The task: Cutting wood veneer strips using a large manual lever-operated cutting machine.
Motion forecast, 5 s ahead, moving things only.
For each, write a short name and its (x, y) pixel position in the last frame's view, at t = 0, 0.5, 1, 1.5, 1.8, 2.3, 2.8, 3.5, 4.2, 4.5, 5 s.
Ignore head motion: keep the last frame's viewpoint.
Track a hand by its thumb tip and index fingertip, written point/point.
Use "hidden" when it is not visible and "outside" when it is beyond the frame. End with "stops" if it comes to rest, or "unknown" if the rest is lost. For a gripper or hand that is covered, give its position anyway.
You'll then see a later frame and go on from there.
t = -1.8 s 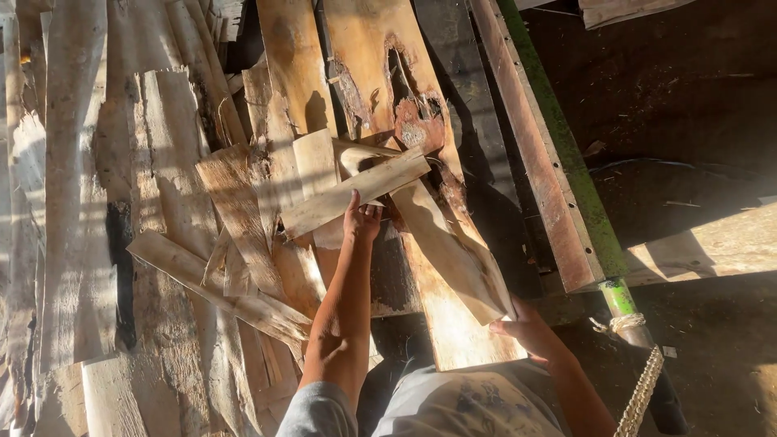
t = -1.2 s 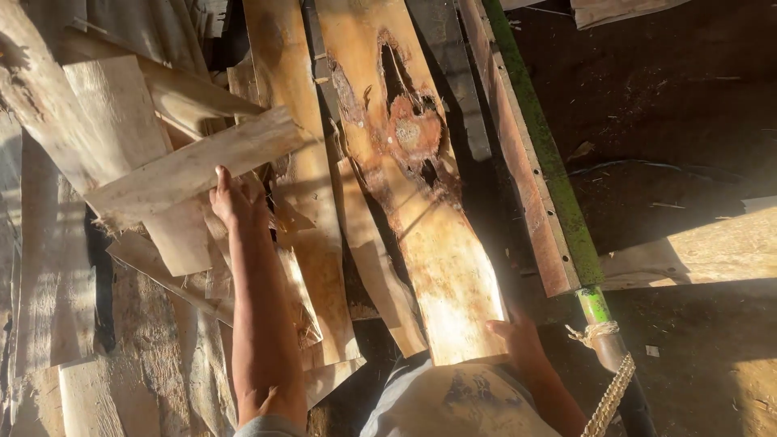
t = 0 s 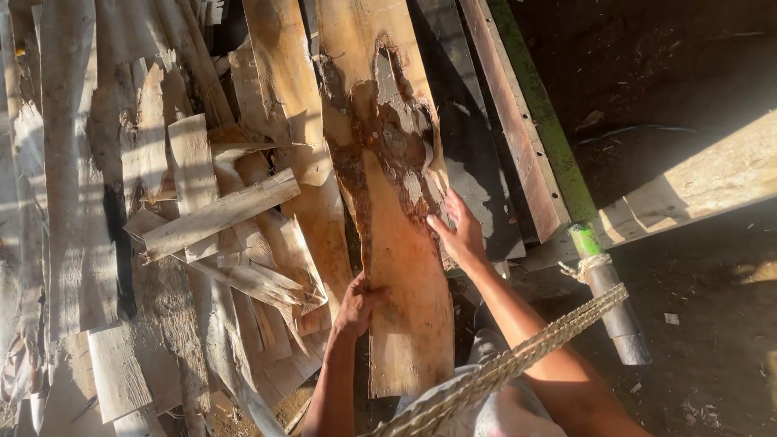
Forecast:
wide veneer sheet with knot hole: (374, 97) (367, 108) (371, 114) (371, 106) (369, 107) (372, 127) (375, 126) (376, 93) (401, 166) (405, 169) (381, 125)
round reddish bark knot: (401, 143) (391, 164) (392, 162) (375, 199) (358, 259) (444, 254) (504, 242) (518, 258) hidden hidden hidden
left hand: (389, 293)/(387, 268) (356, 324)/(366, 312) (360, 331)/(366, 306) (400, 297)/(400, 293) (387, 289)/(392, 281) (394, 282)/(394, 285) (406, 298)/(404, 295) (413, 278)/(409, 275) (405, 223)/(407, 226) (400, 222)/(402, 222) (403, 224)/(398, 211)
right hand: (427, 217)/(450, 189) (395, 188)/(400, 190) (400, 182)/(416, 175) (403, 201)/(405, 199) (410, 242)/(394, 241) (468, 283)/(471, 277) (513, 270)/(521, 267) (497, 285)/(486, 286) (511, 297)/(513, 288) (494, 284)/(502, 273) (529, 284)/(544, 274)

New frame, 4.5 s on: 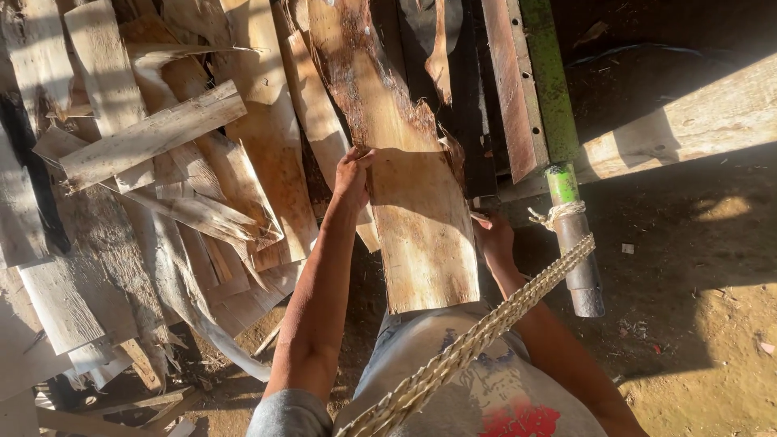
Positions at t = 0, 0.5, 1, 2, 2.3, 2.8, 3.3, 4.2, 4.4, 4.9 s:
wide veneer sheet with knot hole: (376, 85) (345, 24) outside outside (161, 140) (158, 120) (260, 139) (217, 126) (277, 129) (317, 121)
green cutter lever with blade: (540, 103) (540, 103) (540, 103) (540, 103) (540, 103) (518, 23) (493, 27) (492, 38) (497, 56) (503, 81)
left hand: (372, 150)/(375, 150) (376, 153)/(369, 138) (436, 151)/(436, 159) (236, 60)/(223, 59) (275, 170)/(272, 173) (231, 159)/(224, 158) (403, 152)/(403, 151) (279, 172)/(291, 174) (317, 161)/(317, 158) (349, 152)/(357, 156)
right hand: (474, 218)/(483, 206) (512, 220)/(528, 209) (451, 263)/(480, 212) (507, 230)/(507, 209) (515, 243)/(527, 227) (597, 218)/(559, 202) (544, 259)/(552, 198) (544, 246)/(553, 202) (546, 247)/(552, 201) (538, 251)/(553, 200)

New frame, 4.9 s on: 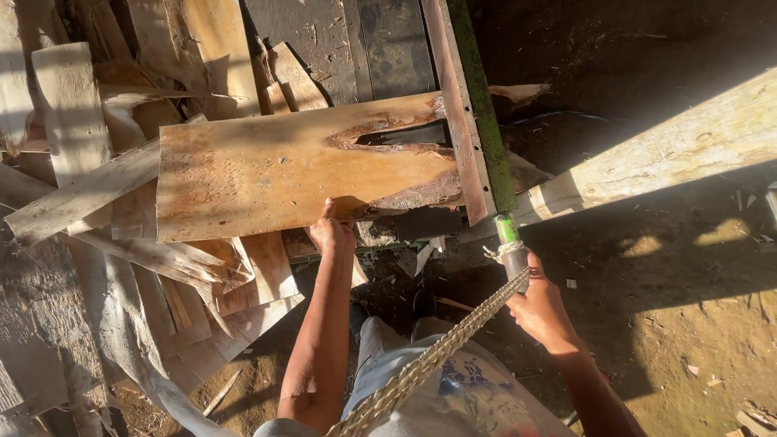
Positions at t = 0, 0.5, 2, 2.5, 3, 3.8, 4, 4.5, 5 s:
wide veneer sheet with knot hole: (297, 168) (298, 169) (296, 170) (266, 154) (344, 155) (380, 140) (352, 123) (338, 148) (386, 127)
green cutter lever with blade: (482, 146) (473, 147) (459, 150) (487, 151) (499, 165) (499, 165) (499, 165) (499, 165) (502, 138)
left hand: (327, 198)/(335, 202) (332, 199)/(340, 204) (329, 203)/(335, 206) (302, 196)/(300, 194) (307, 211)/(309, 204) (378, 235)/(375, 220) (349, 226)/(391, 208) (344, 245)/(330, 221) (370, 217)/(343, 189)
right hand: (508, 295)/(519, 247) (499, 286)/(510, 243) (483, 284)/(491, 257) (523, 290)/(520, 255) (457, 267)/(470, 249) (435, 290)/(433, 267) (388, 316)/(382, 276) (494, 302)/(485, 288) (517, 302)/(523, 265)

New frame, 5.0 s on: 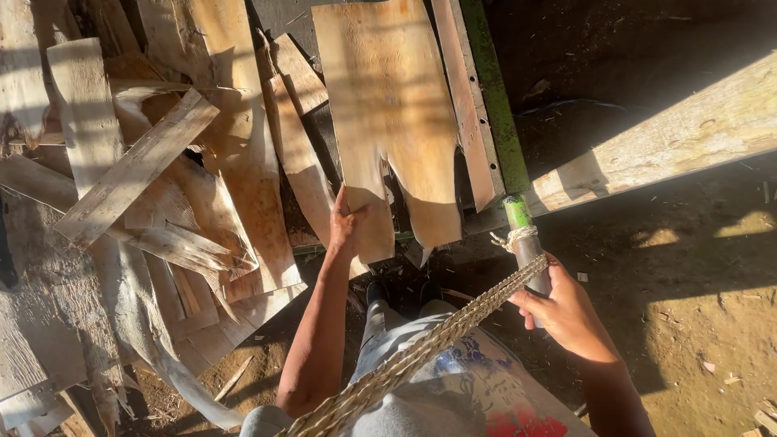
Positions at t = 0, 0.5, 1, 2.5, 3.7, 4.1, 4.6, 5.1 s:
wide veneer sheet with knot hole: (388, 121) (399, 112) (398, 110) (345, 103) (302, 104) (304, 127) (226, 183) outside
green cutter lever with blade: (492, 127) (477, 142) (478, 139) (479, 129) (483, 115) (483, 120) (491, 122) (491, 122)
left hand: (371, 212)/(345, 183) (377, 185)/(351, 159) (376, 184)/(351, 160) (339, 192)/(329, 170) (285, 241)/(285, 246) (299, 225)/(295, 214) (267, 320)/(261, 294) outside
right hand: (514, 296)/(521, 260) (500, 289)/(516, 252) (508, 288)/(521, 252) (503, 281)/(513, 254) (510, 275)/(513, 249) (531, 271)/(525, 263) (381, 291)/(376, 288) (219, 401)/(209, 385)

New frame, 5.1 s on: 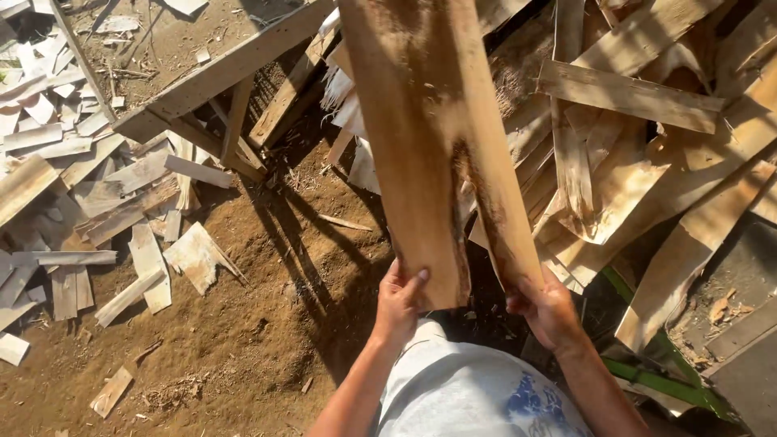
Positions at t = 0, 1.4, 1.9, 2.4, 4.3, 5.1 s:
left hand: (426, 269)/(418, 239) outside (519, 389)/(507, 379) (657, 409)/(644, 397) outside (731, 384)/(752, 366)
right hand: (523, 279)/(517, 261) outside outside outside unknown

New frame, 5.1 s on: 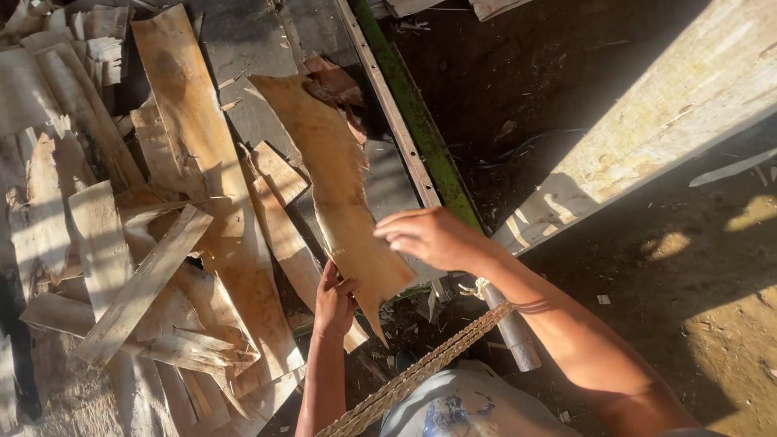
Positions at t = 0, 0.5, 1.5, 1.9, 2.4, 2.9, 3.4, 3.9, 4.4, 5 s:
green cutter lever with blade: (431, 170) (431, 170) (431, 170) (431, 170) (435, 185) (431, 191) (426, 177) (433, 196) (434, 186) (436, 197)
narrow jagged veneer offcut: (338, 194) (340, 216) (329, 303) (367, 287) (390, 213) (383, 204) (384, 204) (384, 209) (350, 208) (370, 210)
ragged reddish bark scrap: (334, 87) (334, 87) (394, 195) (429, 261) hidden hidden hidden hidden hidden hidden
left hand: (355, 280)/(347, 253) (366, 315)/(349, 292) outside/(304, 417) (320, 431)/(318, 398) (397, 324)/(382, 301) (384, 308)/(371, 285) (387, 308)/(374, 286) (385, 308)/(370, 290) (370, 312)/(355, 284) (396, 316)/(371, 302)
right hand: (397, 239)/(386, 233) (515, 262)/(505, 258) (397, 249)/(394, 249) (443, 254)/(443, 256) (524, 286)/(497, 270) (494, 317)/(498, 284) (503, 311)/(504, 274) (483, 313)/(488, 290) (497, 312)/(497, 291) (488, 314)/(495, 295)

